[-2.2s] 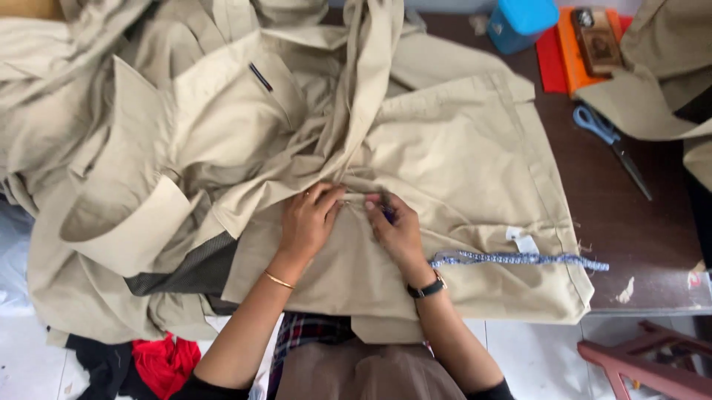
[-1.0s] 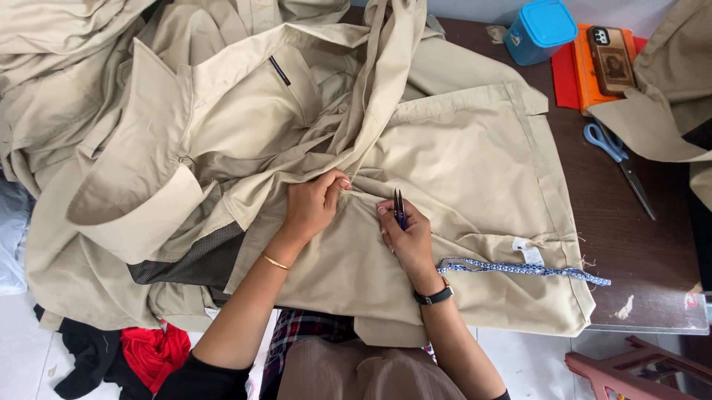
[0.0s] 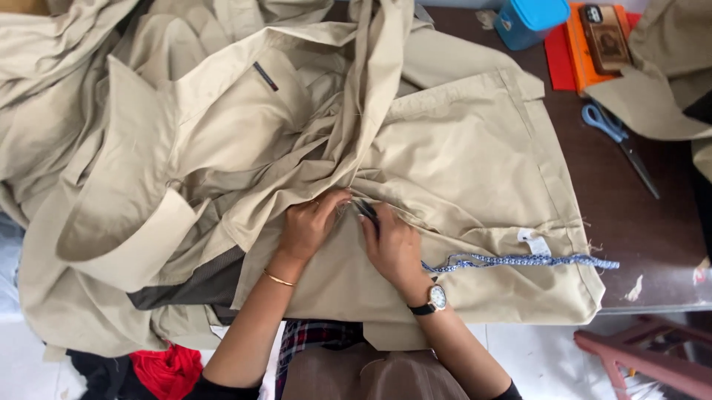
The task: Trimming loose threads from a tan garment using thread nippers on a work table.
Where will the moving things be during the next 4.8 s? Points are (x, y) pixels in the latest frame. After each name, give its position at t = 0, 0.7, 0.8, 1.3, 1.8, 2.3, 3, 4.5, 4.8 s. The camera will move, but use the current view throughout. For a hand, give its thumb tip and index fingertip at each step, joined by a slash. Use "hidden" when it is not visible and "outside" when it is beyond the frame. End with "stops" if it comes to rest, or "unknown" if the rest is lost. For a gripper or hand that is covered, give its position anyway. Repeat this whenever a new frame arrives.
dark thread nippers with blue patterned cord: (366, 210) (363, 204) (362, 204) (370, 202) (374, 203) (361, 209) (373, 206) (353, 207) (350, 207)
left hand: (343, 196)/(353, 195) (345, 196)/(349, 201) (345, 197)/(349, 204) (337, 192)/(340, 195) (341, 199)/(350, 198) (347, 206)/(349, 203) (347, 201)/(353, 197) (338, 207)/(341, 206) (339, 208)/(341, 209)

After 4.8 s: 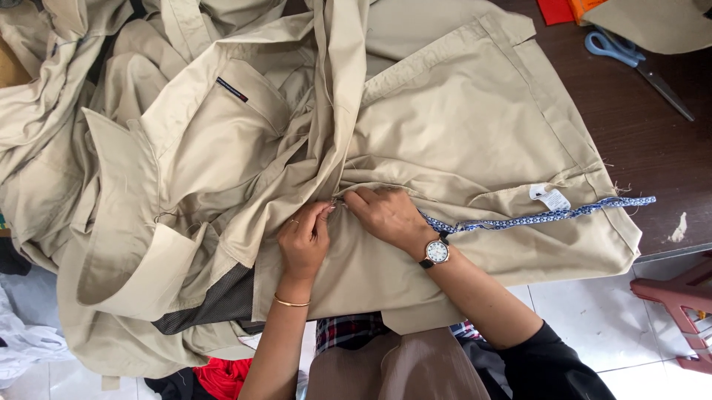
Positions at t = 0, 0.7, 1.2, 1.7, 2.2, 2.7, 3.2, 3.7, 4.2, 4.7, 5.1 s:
tan collared shirt: (327, 172) (327, 173) (327, 173) (327, 173) (334, 164) (331, 160) (333, 163) (335, 163) (371, 162) (426, 166) (428, 163)
dark thread nippers with blue patterned cord: (342, 201) (351, 188) (393, 171) (400, 168) (399, 169) (396, 175) (363, 197) (392, 262) (527, 241) (650, 221) outside
left hand: (330, 205)/(331, 206) (309, 211)/(316, 213) outside/(275, 381) (375, 271)/(381, 264) (357, 191)/(364, 188) (350, 188)/(351, 189) (351, 186)/(355, 186) (338, 188)/(341, 188) (341, 188)/(338, 192) (523, 260)/(540, 217) (520, 261)/(535, 219)
right hand: (355, 199)/(355, 203) (355, 198)/(359, 197) (382, 174)/(395, 184) (384, 171)/(388, 175) (382, 172)/(387, 176) (378, 179)/(384, 179) (361, 201)/(375, 202) (382, 280)/(392, 270) outside (626, 209)/(636, 215) outside

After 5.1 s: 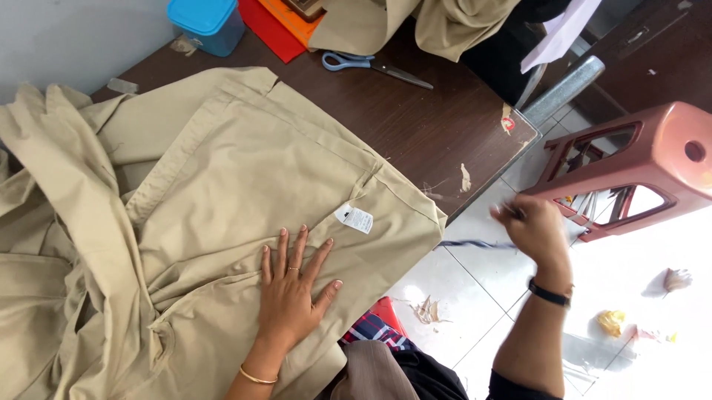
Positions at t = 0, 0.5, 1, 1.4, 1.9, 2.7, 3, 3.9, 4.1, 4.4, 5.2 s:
tan collared shirt: (200, 250) (207, 246) (209, 242) (207, 239) (218, 230) (212, 233) (206, 233) (192, 244) (189, 248) stops
dark thread nippers with blue patterned cord: (512, 211) (426, 200) (461, 202) (443, 217) (488, 211) (395, 198) (489, 211) (382, 176) (359, 168) (375, 158) (386, 165)
left hand: (339, 282)/(330, 240) (340, 281)/(331, 239) (337, 277)/(331, 249) (402, 199)/(394, 180) (387, 184)/(388, 182) (383, 181)/(385, 180) (380, 186)/(378, 186) (385, 246)/(367, 208) (384, 242)/(366, 207) (381, 243)/(365, 209) (366, 175)/(369, 178)
right hand: (491, 209)/(516, 227) (407, 208)/(406, 187) (435, 200)/(442, 207) (417, 217)/(424, 214) (471, 211)/(479, 206) (390, 204)/(397, 202) (485, 212)/(475, 205) (364, 179)/(368, 169) (346, 174)/(351, 166) (364, 155)/(368, 155) (389, 136)/(381, 141)

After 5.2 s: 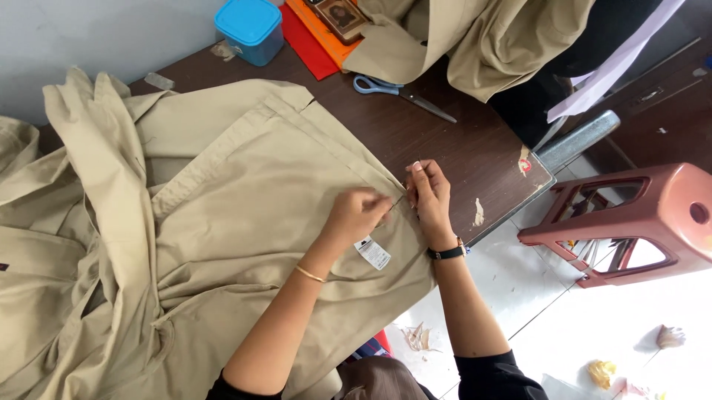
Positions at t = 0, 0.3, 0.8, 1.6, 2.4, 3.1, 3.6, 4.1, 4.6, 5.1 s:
tan collared shirt: (211, 250) (215, 246) (213, 247) (215, 245) (219, 252) (221, 249) (214, 253) (201, 264) stops
dark thread nippers with blue patterned cord: (411, 192) (414, 173) (386, 194) (380, 187) (503, 246) (445, 230) (444, 231) (392, 301) (388, 283) (394, 300)
left hand: (391, 200)/(392, 202) (386, 191)/(383, 183) (369, 176)/(363, 185) (371, 177)/(363, 185) (403, 216)/(407, 199) (382, 201)/(376, 197) (381, 195)/(380, 188) (321, 247)/(335, 233) (346, 251)/(349, 250) (339, 247)/(340, 251)
right hand: (418, 164)/(408, 169) (413, 176)/(409, 176) (380, 197)/(390, 193) (379, 192)/(388, 192) (486, 235)/(491, 228) (422, 234)/(442, 224) (424, 236)/(441, 229) (381, 303)/(384, 289) (372, 287)/(375, 260) (374, 303)/(382, 300)

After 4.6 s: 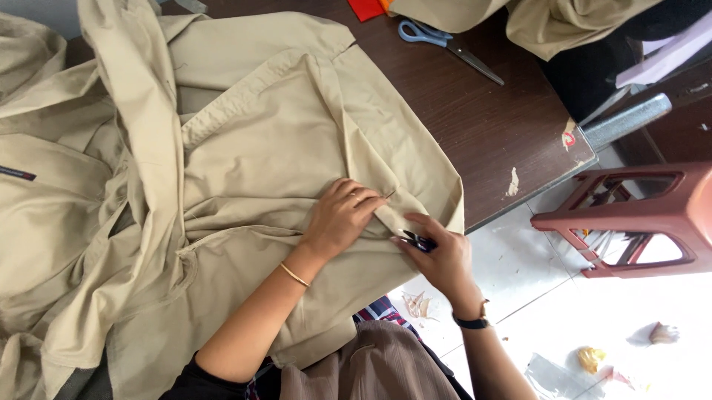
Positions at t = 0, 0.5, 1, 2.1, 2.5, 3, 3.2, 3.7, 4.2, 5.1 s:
dark thread nippers with blue patterned cord: (417, 241) (419, 259) (426, 282) (382, 212) (399, 204) (396, 207) (396, 208) (403, 202) (407, 200) (422, 207)
left hand: (377, 204)/(381, 203) (371, 199)/(371, 203) (361, 190)/(360, 194) (361, 188)/(362, 200) (366, 192)/(368, 197) (364, 198)/(367, 202) (362, 192)/(361, 200) (380, 215)/(377, 212) (358, 336)/(386, 348) (384, 211)/(377, 208)
right hand: (399, 243)/(406, 217) (398, 260)/(407, 258) (406, 284)/(405, 282) (374, 214)/(379, 217) (400, 209)/(396, 219) (393, 211)/(391, 220) (393, 212)/(392, 219) (404, 209)/(396, 217) (409, 204)/(405, 220) (426, 211)/(414, 215)

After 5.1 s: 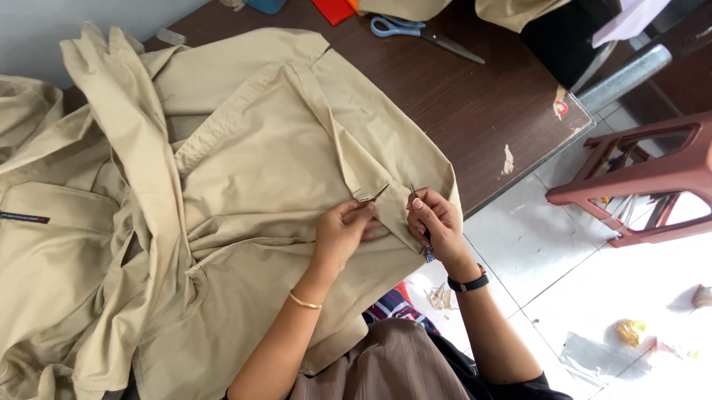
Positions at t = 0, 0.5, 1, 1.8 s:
dark thread nippers with blue patterned cord: (415, 197) (411, 198) (382, 215) (401, 212)
left hand: (378, 205)/(373, 203) (359, 203)/(363, 209) (356, 204)/(358, 212) (384, 260)/(377, 281)
right hand: (419, 200)/(408, 205) (413, 203)/(407, 208) (377, 225)/(384, 218) (377, 218)/(399, 213)

